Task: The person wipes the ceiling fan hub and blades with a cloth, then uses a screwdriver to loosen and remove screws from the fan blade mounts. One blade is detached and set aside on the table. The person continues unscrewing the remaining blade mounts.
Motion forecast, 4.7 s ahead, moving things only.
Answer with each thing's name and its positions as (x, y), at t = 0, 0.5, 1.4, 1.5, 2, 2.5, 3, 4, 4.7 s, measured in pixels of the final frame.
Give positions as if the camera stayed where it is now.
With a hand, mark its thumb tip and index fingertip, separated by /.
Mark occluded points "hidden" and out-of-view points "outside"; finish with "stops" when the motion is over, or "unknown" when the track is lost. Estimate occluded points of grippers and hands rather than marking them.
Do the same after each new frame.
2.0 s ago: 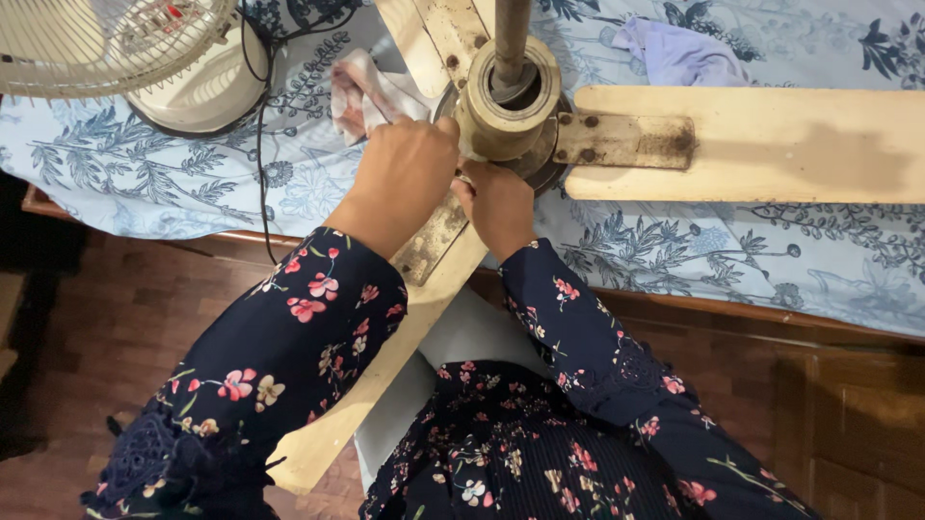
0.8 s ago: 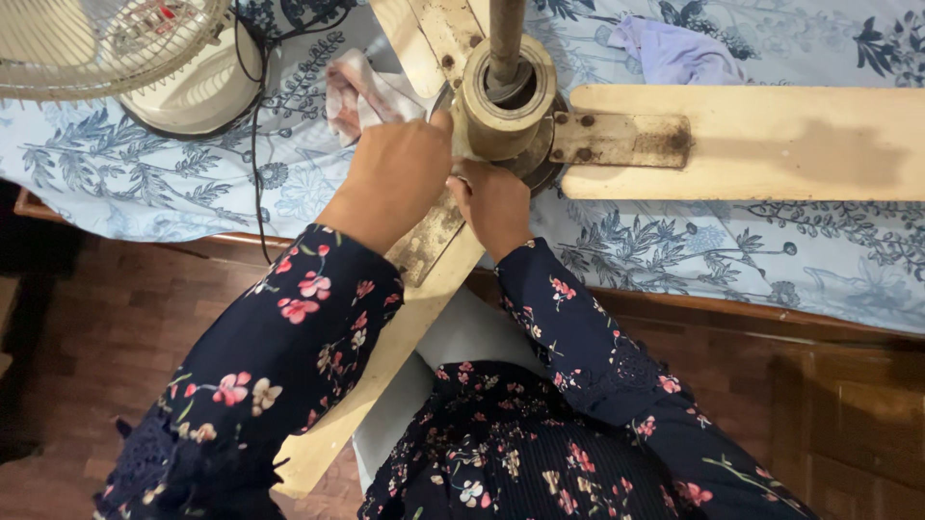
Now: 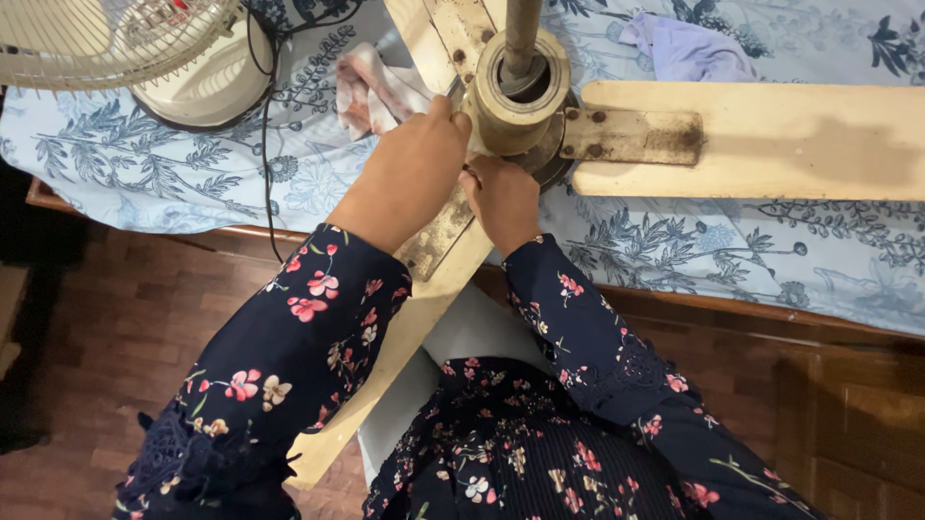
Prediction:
yellow-handled screwdriver: hidden hidden (305, 159) (316, 179) (451, 190) (486, 181) hidden hidden hidden
cream fan blade with rusty bracket: (400, 339) (402, 336) (368, 316) (368, 316) (368, 316) (434, 292) (448, 281) stops
left hand: (443, 158)/(446, 136) (450, 152)/(433, 137) (311, 184)/(293, 170) (324, 191)/(307, 178) (439, 201)/(441, 185) (473, 186)/(475, 173) (477, 177)/(484, 161) (484, 188)/(493, 160) (488, 189)/(492, 160)
right hand: (462, 176)/(465, 162) (458, 173)/(462, 164) (390, 148)/(390, 151) (394, 161)/(392, 158) (510, 233)/(516, 207) (502, 214)/(511, 182) stops

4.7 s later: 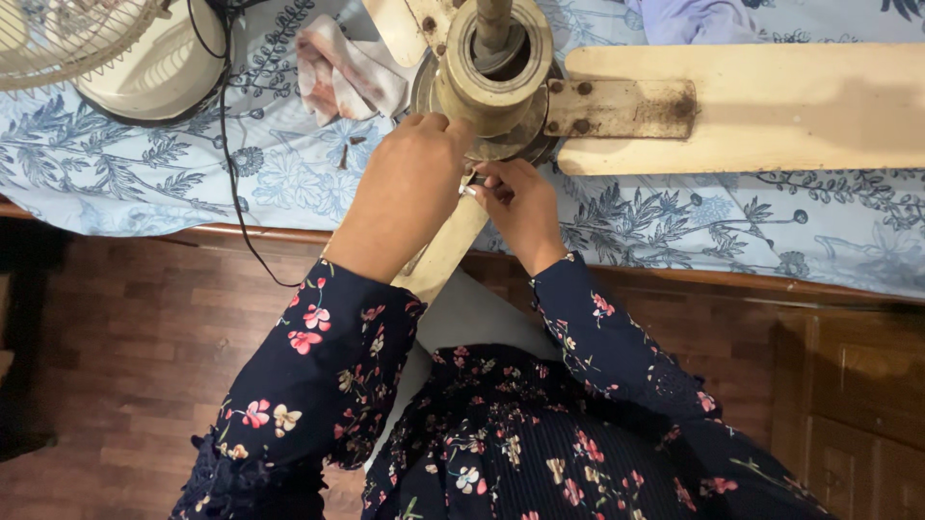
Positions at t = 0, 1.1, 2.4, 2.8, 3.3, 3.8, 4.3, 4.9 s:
cream fan blade with rusty bracket: (428, 274) (387, 337) (397, 345) (405, 345) (407, 345) (406, 333) stops
left hand: (454, 174)/(455, 142) (452, 183)/(442, 185) (445, 176)/(442, 163) (447, 177)/(438, 177) (458, 172)/(452, 163) (451, 171)/(449, 153) stops

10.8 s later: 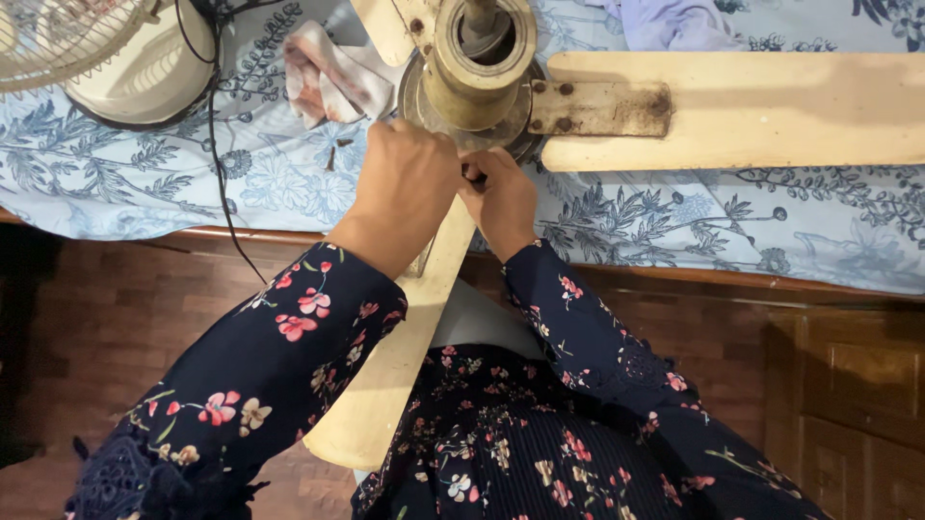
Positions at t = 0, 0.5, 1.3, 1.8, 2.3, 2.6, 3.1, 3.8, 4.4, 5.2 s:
yellow-handled screwdriver: hidden hidden (367, 271) (237, 329) (201, 139) (226, 69) (301, 145) (396, 217) (340, 64) (255, 23)
cream fan blade with rusty bracket: (405, 326) (405, 325) (393, 327) (282, 374) (272, 204) (292, 125) (231, 106) stops
ceiling fan with hub and downrod: (474, 88) (474, 88) (474, 88) (474, 88) (474, 88) (474, 88) (474, 88) (484, 57) (471, 90) (501, 166)
small dark screw: hidden (459, 165) (384, 168) (344, 170) hidden hidden hidden (346, 158) stops
left hand: (436, 169)/(431, 163) (427, 174)/(420, 169) (380, 279)/(372, 271) (263, 324)/(256, 322) (233, 153)/(224, 141) (256, 88)/(255, 79) (319, 154)/(320, 130) (417, 227)/(416, 225) (372, 85)/(368, 60) (301, 41)/(296, 27)
right hand: (457, 178)/(461, 159) (453, 174)/(457, 157) (452, 180)/(438, 170) (356, 173)/(347, 162) (357, 195)/(337, 171) (363, 194)/(344, 167) (357, 176)/(355, 157) outside (603, 8)/(616, 50) (665, 259)/(655, 266)

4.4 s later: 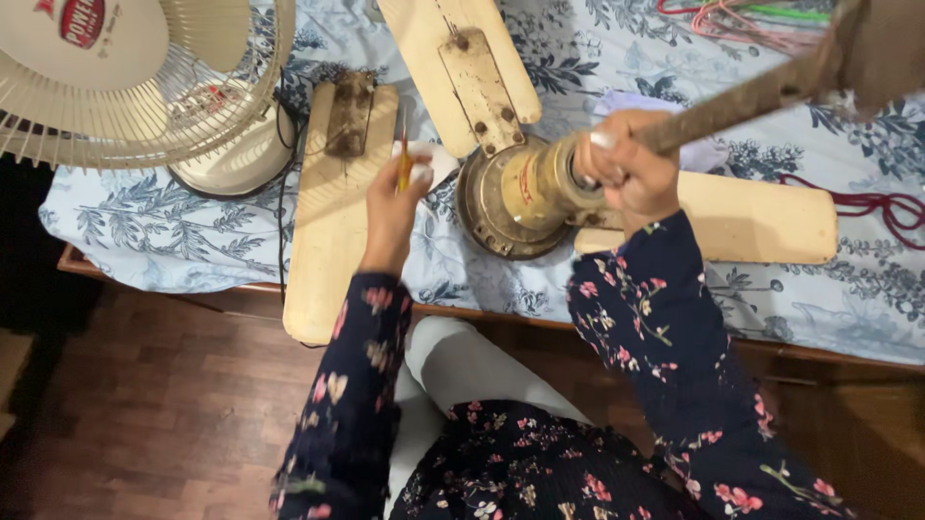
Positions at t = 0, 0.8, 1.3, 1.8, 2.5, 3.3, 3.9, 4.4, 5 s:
yellow-handled screwdriver: (403, 165) (356, 134) (309, 288) (312, 315) (417, 326) (430, 205) (450, 201) (447, 199) (443, 205)
ceiling fan with hub and downrod: (535, 188) (546, 242) (508, 218) (497, 214) (519, 190) (512, 183) stops
left hand: (426, 182)/(425, 163) (386, 148)/(385, 139) (342, 281)/(340, 280) (351, 310)/(343, 309) (432, 343)/(415, 329) (415, 205)/(427, 201) (436, 184)/(436, 184) (433, 176)/(426, 178) (423, 197)/(414, 198)
right hand: (619, 142)/(627, 168) (674, 320)/(665, 327) (609, 153)/(620, 189) (522, 100)/(552, 130) (516, 197)/(568, 144) (473, 246)/(547, 176) (466, 248)/(554, 180) (464, 244)/(552, 177) (459, 246)/(548, 177)

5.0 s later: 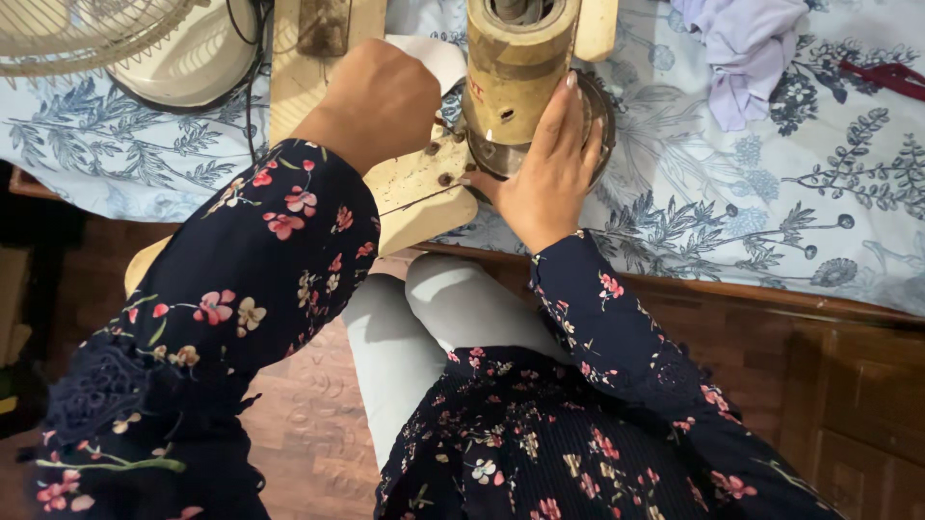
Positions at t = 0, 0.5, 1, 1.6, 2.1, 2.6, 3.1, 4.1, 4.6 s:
yellow-handled screwdriver: (439, 123) (446, 124) (436, 119) (439, 120) (435, 116) (436, 118) (437, 117) (433, 122) (420, 114)
left hand: (413, 114)/(404, 115) (429, 94)/(425, 96) (415, 87)/(414, 89) (418, 88)/(415, 92) (415, 88)/(411, 90) (418, 91)/(415, 89) (418, 89)/(419, 84) (416, 112)/(410, 102) (439, 133)/(425, 112)

